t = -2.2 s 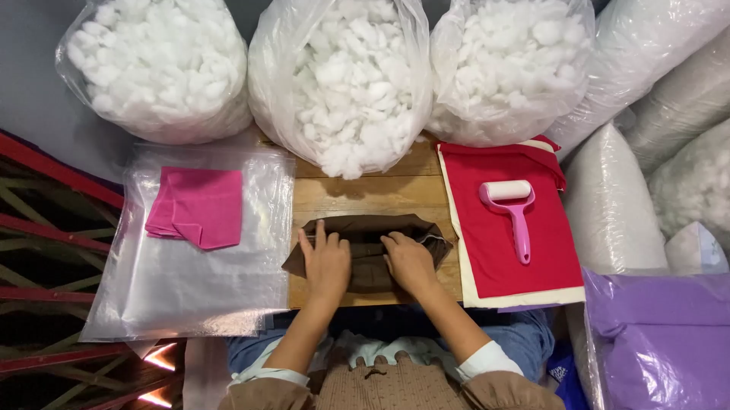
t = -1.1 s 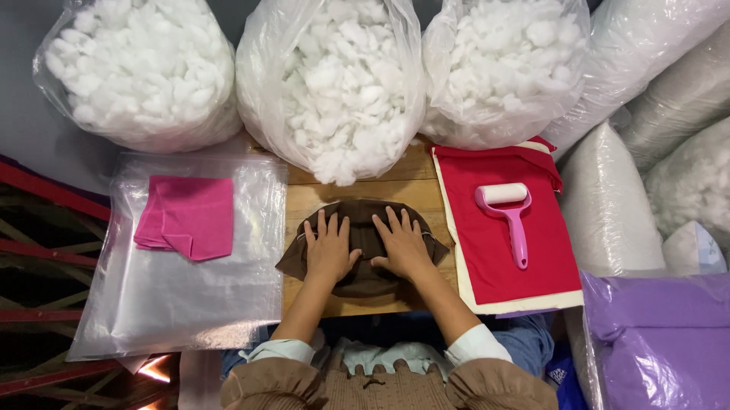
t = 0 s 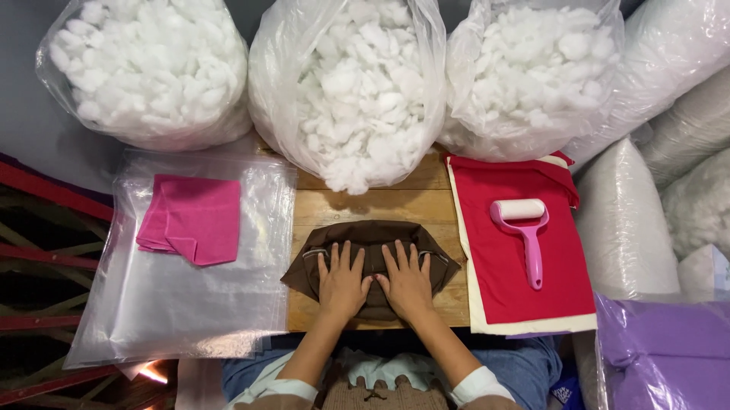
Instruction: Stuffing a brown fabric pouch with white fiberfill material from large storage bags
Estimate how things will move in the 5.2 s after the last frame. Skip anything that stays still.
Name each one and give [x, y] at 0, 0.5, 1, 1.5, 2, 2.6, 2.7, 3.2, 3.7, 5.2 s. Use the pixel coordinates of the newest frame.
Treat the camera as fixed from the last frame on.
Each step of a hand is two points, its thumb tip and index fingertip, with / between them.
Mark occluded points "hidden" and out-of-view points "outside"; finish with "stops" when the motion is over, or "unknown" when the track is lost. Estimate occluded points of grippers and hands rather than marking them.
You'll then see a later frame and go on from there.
white fiberfill clump: [348, 175] [366, 169] [384, 169] [382, 281] [386, 274] [383, 275] [384, 281] [380, 275] [377, 273] [369, 267]
left hand: [370, 276]/[362, 252] [364, 175]/[366, 149] [368, 171]/[369, 165] [367, 287]/[361, 252] [353, 280]/[359, 268] [360, 283]/[361, 258] [372, 289]/[374, 262] [341, 278]/[344, 256] [357, 286]/[356, 277] [340, 264]/[337, 254]
right hand: [377, 275]/[384, 248] [379, 176]/[374, 143] [404, 180]/[391, 153] [395, 273]/[388, 259] [417, 264]/[411, 255] [395, 284]/[406, 248] [378, 292]/[383, 263] [407, 276]/[398, 254] [406, 270]/[404, 266] [375, 298]/[374, 296]

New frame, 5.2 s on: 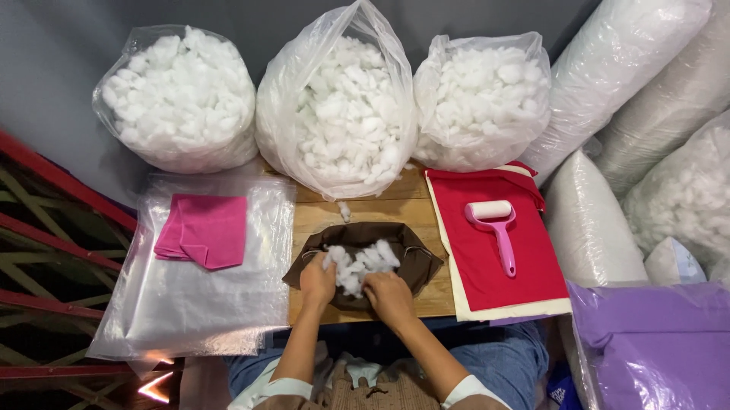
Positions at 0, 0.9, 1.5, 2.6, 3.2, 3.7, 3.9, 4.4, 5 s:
left hand: [334, 263]/[331, 257] [339, 259]/[345, 255] [344, 254]/[340, 230] [364, 281]/[356, 255] [343, 232]/[343, 226] [341, 223]/[342, 220] [359, 241]/[361, 232] [369, 241]/[367, 227] [371, 182]/[376, 169]
right hand: [366, 291]/[365, 289] [364, 264]/[370, 237] [381, 257]/[379, 228] [392, 260]/[395, 239] [369, 236]/[361, 226] [355, 218]/[352, 216] [370, 243]/[369, 243] [388, 234]/[391, 225] [387, 169]/[386, 170]

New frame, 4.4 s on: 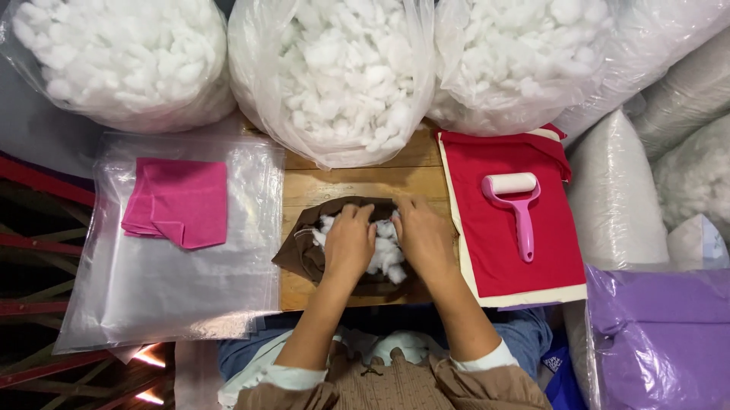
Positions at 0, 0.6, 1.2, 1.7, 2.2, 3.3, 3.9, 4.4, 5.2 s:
white fiberfill clump: hidden [382, 121] [372, 235] [370, 249] [370, 235] hidden hidden hidden hidden
white fiberfill clump: hidden hidden hidden hidden hidden [352, 88] [353, 126] [364, 107] [359, 244]
left hand: [372, 226]/[371, 208] [376, 149]/[382, 132] [375, 237]/[366, 211] [341, 237]/[338, 232] [372, 258]/[365, 249] [342, 92]/[331, 35] [327, 132]/[327, 126] [331, 115]/[334, 90] [351, 247]/[347, 241]
right hand: [395, 220]/[399, 207] [395, 133]/[394, 135] [391, 248]/[381, 221] [407, 252]/[401, 220] [391, 269]/[379, 245] [360, 108]/[368, 54] [382, 124]/[376, 111] [406, 112]/[405, 94] [384, 260]/[375, 255]

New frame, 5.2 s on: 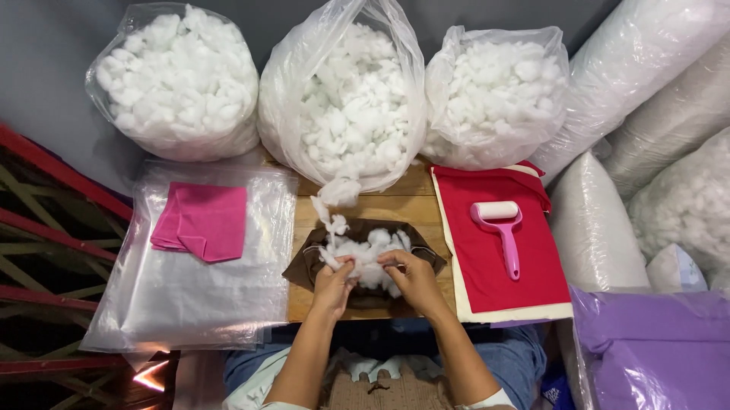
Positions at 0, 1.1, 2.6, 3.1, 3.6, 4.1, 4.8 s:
left hand: [355, 261]/[351, 257] [362, 265]/[362, 257] [338, 226]/[341, 217] [335, 259]/[339, 256] [364, 291]/[363, 286] [353, 285]/[358, 286] [338, 269]/[336, 243]
right hand: [385, 268]/[377, 262] [401, 250]/[403, 241] [360, 215]/[355, 205] [407, 254]/[403, 242] [385, 284]/[378, 265] [366, 274]/[355, 256] [382, 279]/[368, 255]

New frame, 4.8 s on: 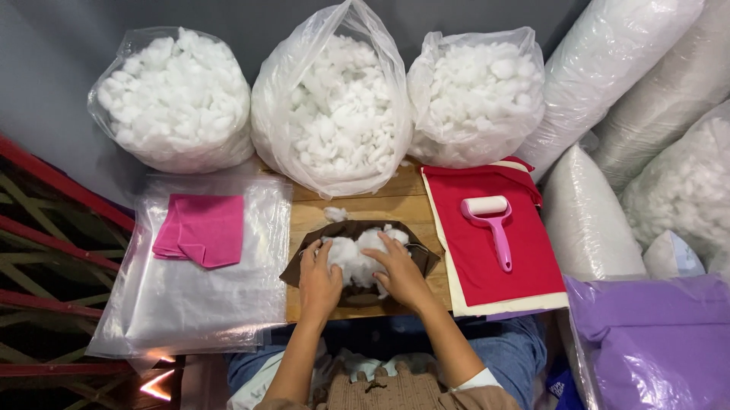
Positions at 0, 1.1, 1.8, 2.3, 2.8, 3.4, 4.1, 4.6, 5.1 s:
left hand: [332, 266]/[329, 242] [333, 258]/[335, 254] [359, 262]/[353, 242] [373, 278]/[363, 249] [364, 285]/[349, 258] [363, 283]/[351, 251] [353, 281]/[348, 254] [367, 278]/[355, 246] [334, 220]/[334, 213]
right hand: [376, 275]/[361, 251] [365, 259]/[358, 240] [380, 260]/[378, 238] [382, 237]/[383, 218] [368, 282]/[364, 266] [373, 286]/[375, 274] [381, 277]/[370, 259] [373, 261]/[361, 244] [361, 221]/[356, 216]

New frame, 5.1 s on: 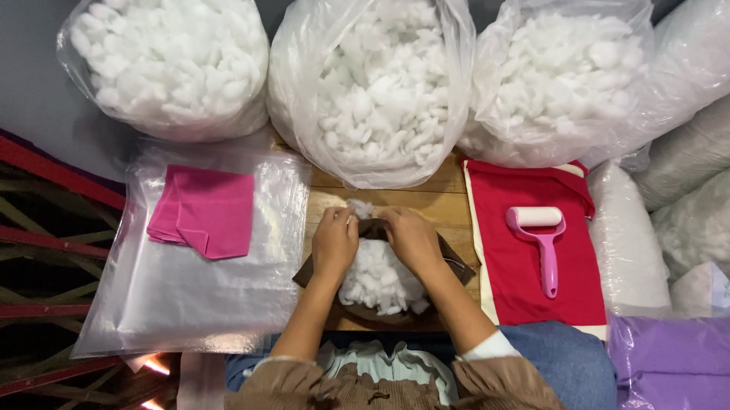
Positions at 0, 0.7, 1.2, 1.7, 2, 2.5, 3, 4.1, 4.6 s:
white fiberfill clump: [378, 277] [386, 272] [393, 271] [381, 269] [388, 267] [382, 263] [380, 267] hidden hidden
white fiberfill clump: hidden hidden hidden hidden hidden hidden [375, 93] [380, 265] [384, 267]
left hand: [355, 220]/[354, 210] [374, 261]/[371, 251] [387, 268]/[381, 247] [351, 283]/[374, 249] [392, 286]/[381, 243] [387, 279]/[385, 254] [354, 121]/[362, 90] [357, 294]/[364, 272] [368, 286]/[375, 281]
right hand: [386, 225]/[381, 218] [403, 255]/[398, 246] [409, 257]/[403, 236] [404, 284]/[384, 252] [409, 280]/[390, 246] [392, 287]/[389, 260] [380, 136]/[375, 90] [410, 290]/[394, 255] [400, 285]/[391, 273]

